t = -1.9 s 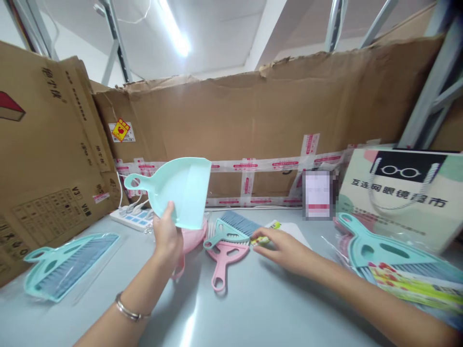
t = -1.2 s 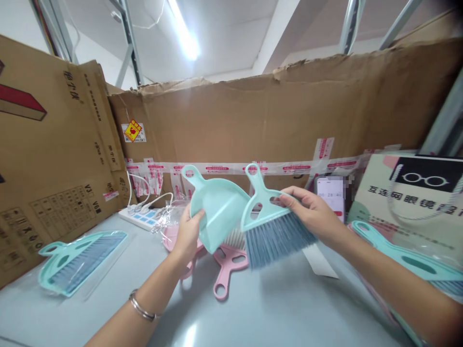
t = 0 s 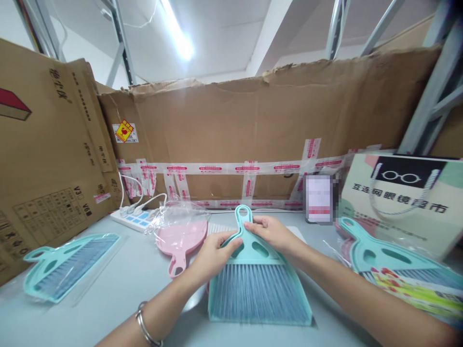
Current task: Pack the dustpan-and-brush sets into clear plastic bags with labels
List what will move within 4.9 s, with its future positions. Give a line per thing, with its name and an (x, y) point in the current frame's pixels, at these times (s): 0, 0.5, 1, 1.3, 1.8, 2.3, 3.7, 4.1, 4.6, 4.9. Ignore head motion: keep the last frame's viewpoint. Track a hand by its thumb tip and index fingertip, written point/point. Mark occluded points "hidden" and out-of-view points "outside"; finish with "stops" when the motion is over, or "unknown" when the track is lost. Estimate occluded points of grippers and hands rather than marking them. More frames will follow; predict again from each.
teal dustpan: (257, 277) (203, 209) (213, 219) (218, 225) (228, 229) (229, 231) (238, 230) (227, 228) (242, 247) (239, 242)
teal brush with blue bristles: (256, 272) (200, 207) (211, 216) (215, 221) (226, 226) (226, 228) (234, 226) (225, 225) (241, 241) (238, 236)
colourful paper label: hidden (268, 237) (270, 235) (288, 191) (254, 233) (249, 243) (258, 231) (263, 212) (245, 257) (246, 250)
left hand: (243, 239)/(250, 245) (180, 201)/(183, 201) (192, 203)/(193, 202) (200, 208)/(203, 209) (215, 220)/(224, 220) (215, 222)/(224, 222) (231, 225)/(225, 217) (223, 222)/(218, 216) (244, 240)/(239, 226) (241, 243)/(237, 223)
right hand: (238, 227)/(241, 232) (274, 248)/(270, 226) (274, 236)/(281, 234) (285, 195)/(291, 190) (249, 225)/(249, 232) (265, 234)/(249, 222) (257, 217)/(261, 217) (265, 210)/(273, 210) (242, 245)/(244, 249) (244, 236)/(247, 220)

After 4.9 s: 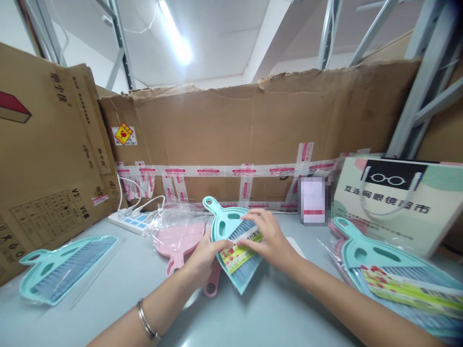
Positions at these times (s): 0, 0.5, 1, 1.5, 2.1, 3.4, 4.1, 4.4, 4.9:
teal dustpan: (236, 243) (234, 232) (267, 216) (263, 226) (262, 228) (260, 232) (247, 232) (244, 245) (239, 227)
teal brush with blue bristles: (234, 237) (232, 226) (263, 212) (260, 222) (258, 223) (257, 226) (246, 227) (244, 241) (238, 225)
colourful paper label: (242, 251) (243, 229) (277, 215) (274, 223) (275, 223) (276, 231) (250, 235) (245, 240) (239, 223)
clear plastic bag: (173, 218) (173, 218) (176, 218) (190, 204) (205, 222) (234, 205) (242, 212) (245, 235) (239, 227)
left hand: (237, 243)/(233, 224) (234, 231)/(228, 217) (198, 232)/(195, 232) (186, 220)/(190, 222) (195, 230)/(198, 222) (228, 224)/(208, 206) (235, 236)/(228, 215) (234, 235)/(232, 232) (229, 236)/(227, 227)
right hand: (240, 237)/(244, 222) (238, 231)/(236, 227) (270, 220)/(272, 212) (266, 227)/(267, 220) (267, 227)/(266, 221) (263, 231)/(262, 224) (266, 228)/(263, 220) (256, 236)/(252, 239) (259, 237)/(262, 238)

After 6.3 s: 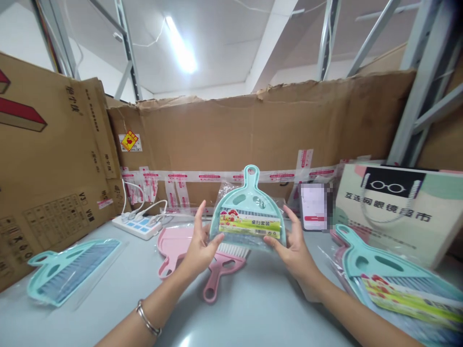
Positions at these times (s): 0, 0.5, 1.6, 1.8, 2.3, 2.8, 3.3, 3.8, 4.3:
teal dustpan: (249, 212) (248, 221) (278, 257) stops
teal brush with blue bristles: (249, 209) (247, 217) (276, 254) stops
pink dustpan: (180, 242) (180, 242) (180, 243) (179, 242) (195, 229) (262, 221) (182, 197) (210, 219) (233, 251)
pink brush with white bristles: (227, 258) (227, 258) (227, 258) (227, 258) (227, 258) (227, 258) (219, 256) (216, 238) (230, 245)
colourful paper label: (250, 224) (249, 228) (278, 258) (278, 259) (282, 260) stops
clear plastic bag: (249, 216) (248, 224) (280, 265) (281, 266) stops
left hand: (224, 233)/(212, 205) (230, 239)/(229, 226) (207, 250)/(203, 248) (202, 249)/(200, 242) (201, 234)/(206, 235) (222, 229)/(229, 221) (173, 206)/(168, 198) (204, 219)/(205, 205) (224, 227)/(227, 220)
right hand: (267, 232)/(284, 207) (263, 237)/(275, 206) (297, 268)/(299, 252) (296, 266)/(299, 251) (279, 232)/(289, 232) (279, 223)/(276, 217) (236, 272)/(229, 274) (236, 224)/(229, 218) (241, 223)/(248, 222)

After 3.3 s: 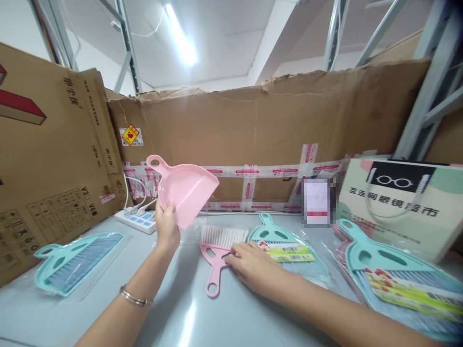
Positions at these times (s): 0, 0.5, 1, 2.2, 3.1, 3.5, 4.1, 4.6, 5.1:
teal dustpan: (284, 251) (284, 251) (284, 251) (284, 251) (284, 251) (284, 251) (284, 251) (285, 251) (247, 259)
teal brush with blue bristles: (283, 247) (283, 247) (283, 247) (283, 247) (283, 247) (283, 247) (283, 247) (285, 248) (251, 257)
pink dustpan: (185, 191) (213, 213) (237, 244) (236, 267) (238, 268) (239, 263) (222, 228) (227, 230) (224, 226)
pink brush with white bristles: (223, 249) (223, 230) (236, 238) (235, 257) (236, 258) (238, 253) (220, 222) (227, 223) (225, 220)
colourful paper label: (287, 253) (287, 253) (287, 253) (287, 253) (287, 253) (287, 253) (287, 253) (285, 253) (249, 255)
clear plastic bag: (288, 258) (288, 258) (288, 258) (288, 258) (288, 258) (288, 258) (288, 258) (292, 265) (249, 273)
left hand: (176, 200)/(171, 192) (207, 213)/(208, 199) (228, 221)/(231, 214) (234, 231)/(227, 244) (232, 230)/(228, 244) (232, 230)/(234, 235) (207, 212)/(209, 213) stops
right hand: (239, 265)/(232, 267) (240, 218)/(233, 212) (245, 217)/(251, 217) (234, 223)/(228, 228) (236, 225)/(229, 229) (235, 229)/(232, 220) (286, 230)/(288, 229) (293, 243)/(295, 228) (272, 224)/(276, 221)

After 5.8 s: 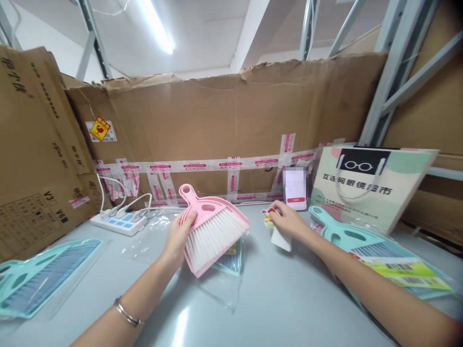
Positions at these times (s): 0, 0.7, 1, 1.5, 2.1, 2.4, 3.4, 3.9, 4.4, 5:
pink dustpan: (213, 231) (217, 233) (216, 234) (215, 232) (215, 227) (224, 245) (223, 261) (219, 265) (221, 254) (216, 234)
pink brush with white bristles: (211, 224) (233, 253) (236, 251) (234, 251) (237, 227) (228, 231) (221, 253) (218, 256) (220, 247) (214, 226)
colourful paper label: (278, 231) (234, 250) (264, 229) (284, 239) (284, 239) (284, 239) (284, 239) (284, 239) (279, 228) (276, 222)
left hand: (199, 211)/(199, 212) (209, 222)/(210, 219) (207, 222)/(204, 218) (208, 220)/(205, 212) (192, 208)/(200, 207) (216, 226)/(218, 215) (211, 217)/(215, 213) (210, 221)/(214, 218) (214, 233)/(215, 222) (206, 221)/(206, 220)
right hand: (271, 213)/(269, 213) (224, 246)/(225, 247) (261, 220)/(256, 223) (217, 229)/(222, 223) (227, 199)/(223, 194) (222, 201)/(222, 193) (208, 215)/(208, 219) (206, 221)/(210, 227) (217, 209)/(216, 213) (269, 222)/(277, 220)

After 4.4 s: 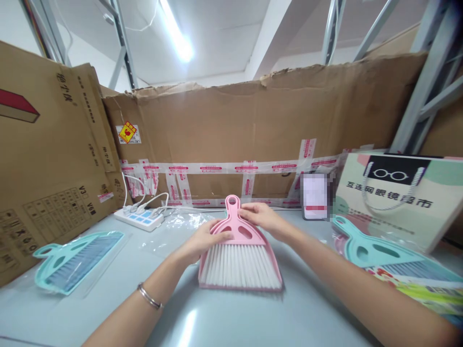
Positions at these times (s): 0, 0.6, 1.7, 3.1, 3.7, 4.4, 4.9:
pink dustpan: (239, 254) (233, 235) (249, 220) (263, 229) (245, 226) (243, 227) (248, 234)
pink brush with white bristles: (237, 247) (231, 227) (245, 214) (255, 226) (241, 220) (240, 221) (248, 230)
colourful paper label: (302, 232) (296, 227) (258, 226) (271, 234) (260, 232) (252, 225) (249, 227)
clear plastic bag: (172, 234) (172, 234) (172, 234) (197, 200) (236, 186) (240, 205) (247, 227)
left hand: (233, 232)/(232, 223) (224, 220)/(223, 220) (215, 209)/(217, 205) (180, 196)/(176, 192) (172, 186)/(168, 181) (237, 229)/(232, 219) (229, 218)/(224, 213)
right hand: (235, 210)/(233, 214) (287, 226)/(296, 225) (249, 226)/(250, 220) (266, 227)/(261, 220) (252, 227)/(247, 222) (256, 218)/(252, 218) (256, 226)/(252, 227)

